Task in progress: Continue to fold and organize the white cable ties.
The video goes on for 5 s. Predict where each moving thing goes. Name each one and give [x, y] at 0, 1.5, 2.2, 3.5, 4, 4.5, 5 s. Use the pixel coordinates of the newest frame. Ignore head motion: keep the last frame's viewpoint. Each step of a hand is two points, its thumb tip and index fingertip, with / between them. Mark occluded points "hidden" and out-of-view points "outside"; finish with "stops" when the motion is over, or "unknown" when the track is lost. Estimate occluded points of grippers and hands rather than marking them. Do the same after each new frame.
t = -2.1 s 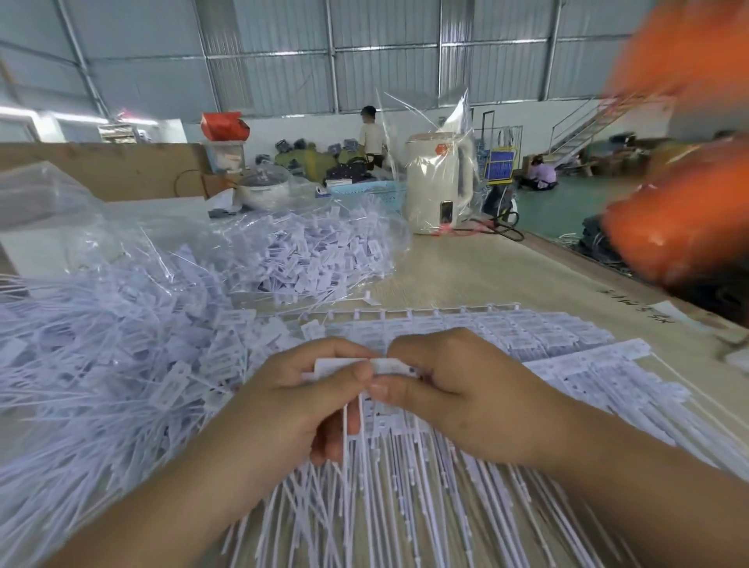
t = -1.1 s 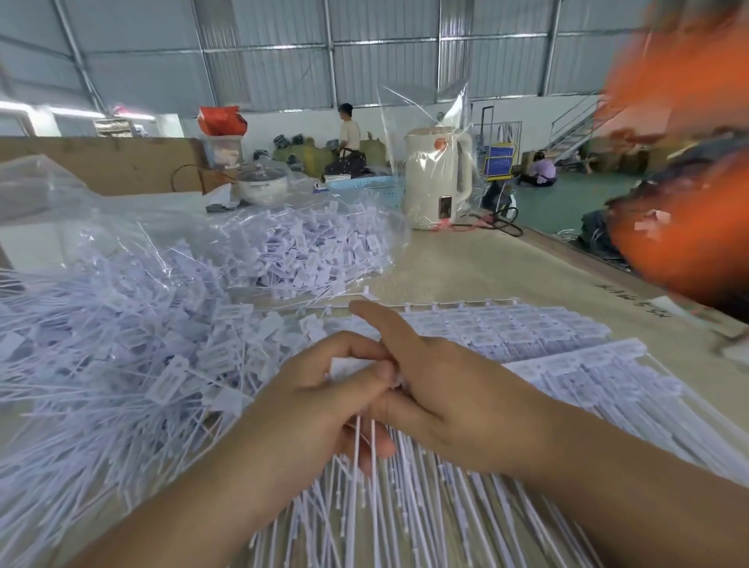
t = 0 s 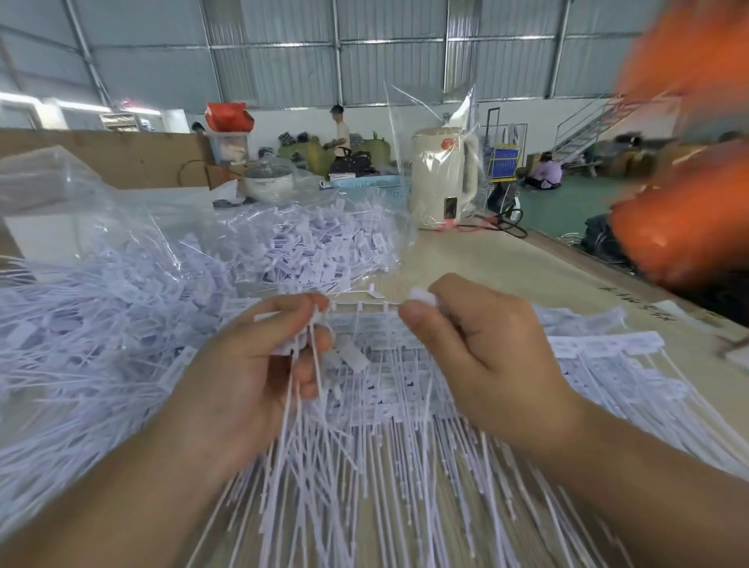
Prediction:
strip of joined white cable ties: [568, 347] [531, 360] [515, 368] [432, 318] [515, 369] [393, 364] [389, 325]
bunch of white tagged cable ties: [302, 351] [339, 359] [337, 363] [307, 340] [333, 363] [315, 351] [318, 338]
left hand: [318, 313]/[332, 307] [361, 328]/[371, 315] [389, 354]/[391, 356] [322, 294]/[323, 293] [397, 384]/[396, 374] [377, 381]/[353, 353] [356, 319]/[346, 318]
right hand: [405, 299]/[438, 331] [376, 332]/[388, 344] [352, 378]/[340, 297] [389, 318]/[420, 328] [336, 415]/[336, 324] [378, 372]/[391, 387] [391, 323]/[402, 335]

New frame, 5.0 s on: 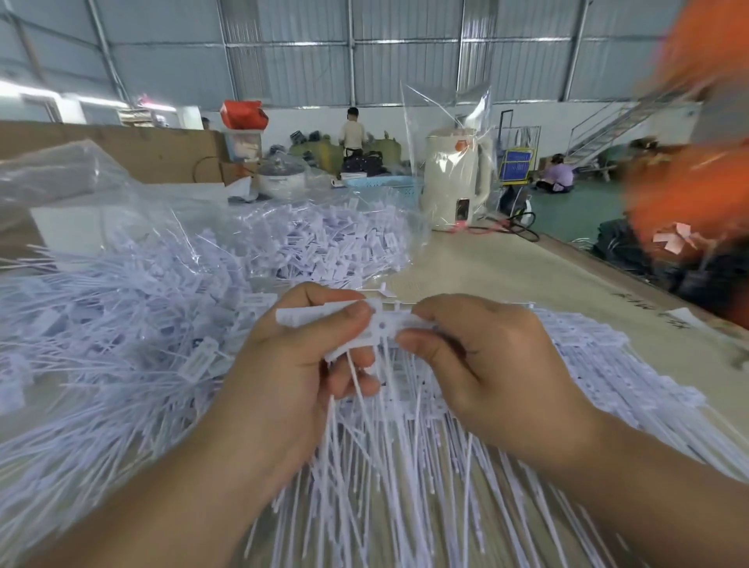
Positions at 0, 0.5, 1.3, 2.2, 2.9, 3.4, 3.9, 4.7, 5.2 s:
strip of joined white cable ties: [407, 323] [390, 318] [391, 327] [408, 339] [400, 334] [402, 359] [399, 362] [394, 344] [402, 350]
bunch of white tagged cable ties: [339, 334] [324, 331] [342, 325] [362, 352] [334, 332] [354, 339] [338, 336] [344, 333] [333, 334]
left hand: [377, 316]/[367, 315] [347, 295]/[345, 293] [384, 305]/[382, 298] [410, 394]/[432, 351] [361, 352]/[368, 326] [396, 364]/[393, 370] [379, 336]/[374, 329] [387, 309]/[393, 325] [375, 345]/[387, 318]
right hand: [408, 321]/[418, 333] [394, 322]/[400, 329] [388, 333]/[385, 307] [382, 343]/[385, 287] [378, 344]/[390, 306] [366, 387]/[360, 282] [378, 372]/[381, 371] [380, 359]/[372, 282] [384, 365]/[409, 386]

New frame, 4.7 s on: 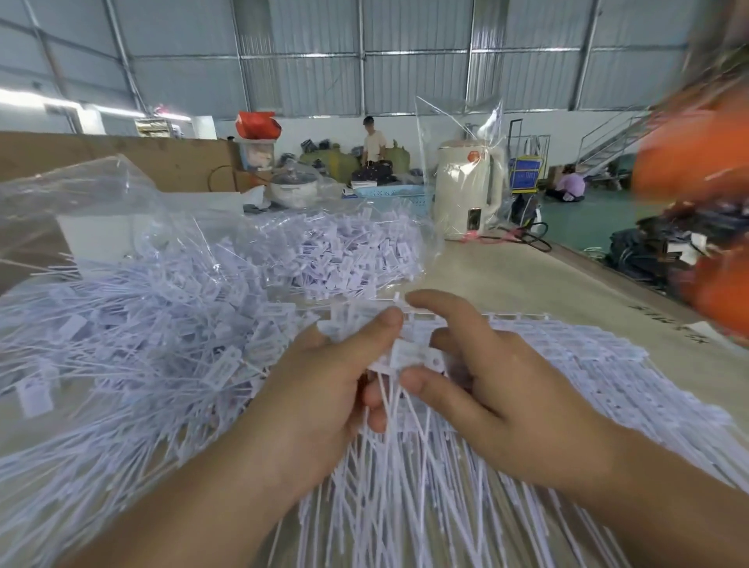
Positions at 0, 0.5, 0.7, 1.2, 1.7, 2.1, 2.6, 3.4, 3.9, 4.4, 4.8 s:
strip of joined white cable ties: [418, 357] [424, 363] [426, 369] [415, 339] [419, 366] [418, 363] [458, 333] hidden hidden hidden hidden
bunch of white tagged cable ties: [369, 345] [356, 346] [361, 346] [369, 353] [374, 351] [365, 346] [331, 362] [400, 357] [401, 356] [373, 337] [341, 308]
left hand: [413, 324]/[415, 339] [398, 358]/[409, 331] [417, 369]/[416, 339] [389, 329]/[402, 341] [405, 325]/[416, 336] [408, 351]/[404, 345] [366, 324]/[378, 347] [448, 390]/[437, 327] [436, 392]/[436, 327] [406, 368]/[410, 331] [382, 319]/[353, 282]
right hand: [403, 372]/[396, 295] [407, 377]/[432, 399] [405, 382]/[432, 406] [419, 341]/[449, 373] [396, 386]/[391, 284] [401, 375]/[437, 404] [432, 330]/[449, 361] [431, 316]/[412, 325] [426, 318]/[409, 329] [412, 328]/[407, 301] [317, 432]/[318, 422]

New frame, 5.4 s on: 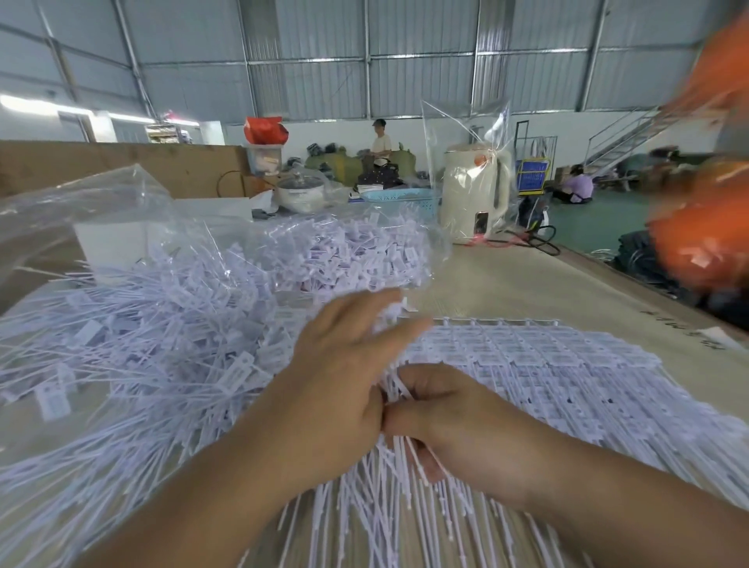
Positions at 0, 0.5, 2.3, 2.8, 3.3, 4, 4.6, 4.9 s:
bunch of white tagged cable ties: [392, 392] [351, 401] [337, 460] [335, 474] [356, 459] [346, 412] [329, 408] [317, 404]
strip of joined white cable ties: hidden hidden [512, 314] [513, 322] [514, 329] [533, 344] [518, 245] [535, 234]
left hand: [369, 378]/[435, 305] [338, 383]/[388, 360] [375, 368]/[377, 360] [381, 375]/[393, 324] [377, 359]/[386, 360] [406, 366]/[405, 372] [374, 335]/[388, 336] [372, 344]/[377, 337]
right hand: [385, 421]/[390, 429] [361, 370]/[389, 374] [377, 410]/[390, 417] unknown

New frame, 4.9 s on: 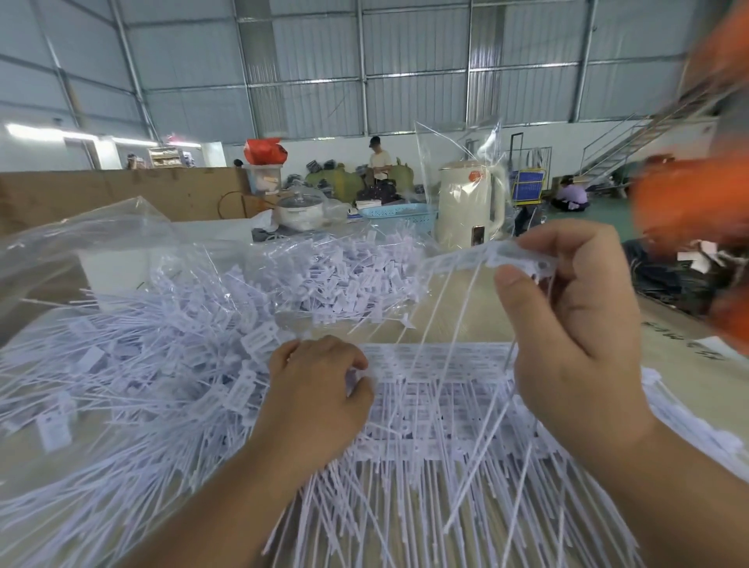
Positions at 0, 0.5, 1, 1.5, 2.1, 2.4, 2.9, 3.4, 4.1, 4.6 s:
bunch of white tagged cable ties: [316, 427] [315, 432] [313, 446] [307, 452] [289, 436] [240, 406] stops
strip of joined white cable ties: [521, 260] [451, 319] [478, 271] [474, 331] [455, 373] [454, 378] [455, 375] [507, 413] [558, 430] [563, 427]
small bunch of white cable ties: hidden hidden hidden hidden hidden hidden hidden hidden [349, 374] [388, 406]
left hand: [370, 365]/[375, 358] [365, 353]/[384, 343] [392, 365]/[387, 351] [345, 372]/[369, 387] [299, 351]/[310, 341] [307, 311]/[333, 337] [354, 368]/[347, 379] [396, 402]/[380, 398] [327, 336]/[350, 348] [388, 359]/[400, 347]
right hand: [502, 267]/[524, 242] [423, 317]/[443, 354] [498, 276]/[474, 275] [450, 336]/[476, 354] [437, 386]/[459, 392] [447, 393]/[471, 399] [461, 391]/[467, 398] [379, 407]/[406, 428] [400, 333]/[431, 379] [376, 395]/[379, 365]

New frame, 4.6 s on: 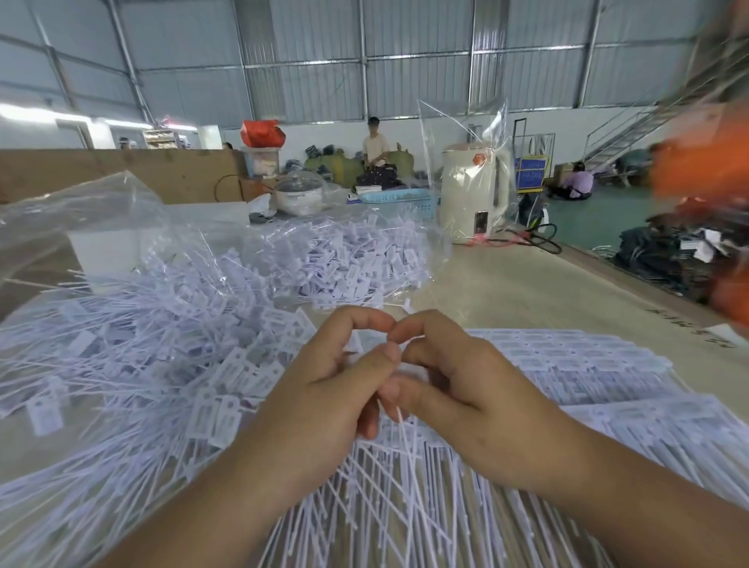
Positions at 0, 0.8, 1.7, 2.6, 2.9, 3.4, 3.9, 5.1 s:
strip of joined white cable ties: [579, 416] [598, 412] [617, 406] [619, 403] [605, 402] [593, 400] [581, 401] [444, 344]
small bunch of white cable ties: [392, 392] [378, 382] [403, 397] [383, 394] [389, 381] [383, 378] [373, 365] [364, 358]
left hand: [393, 343]/[406, 330] [388, 340]/[399, 360] [404, 356]/[428, 360] [407, 365]/[413, 366] [402, 344]/[409, 355] [406, 348]/[411, 361] [402, 361]/[408, 361] [382, 340]/[387, 336]
right hand: [379, 381]/[383, 350] [392, 383]/[438, 401] [391, 383]/[382, 307] [390, 396]/[442, 414] [383, 373]/[452, 390] [382, 393]/[377, 346] [377, 400]/[374, 359] [403, 360]/[424, 365]

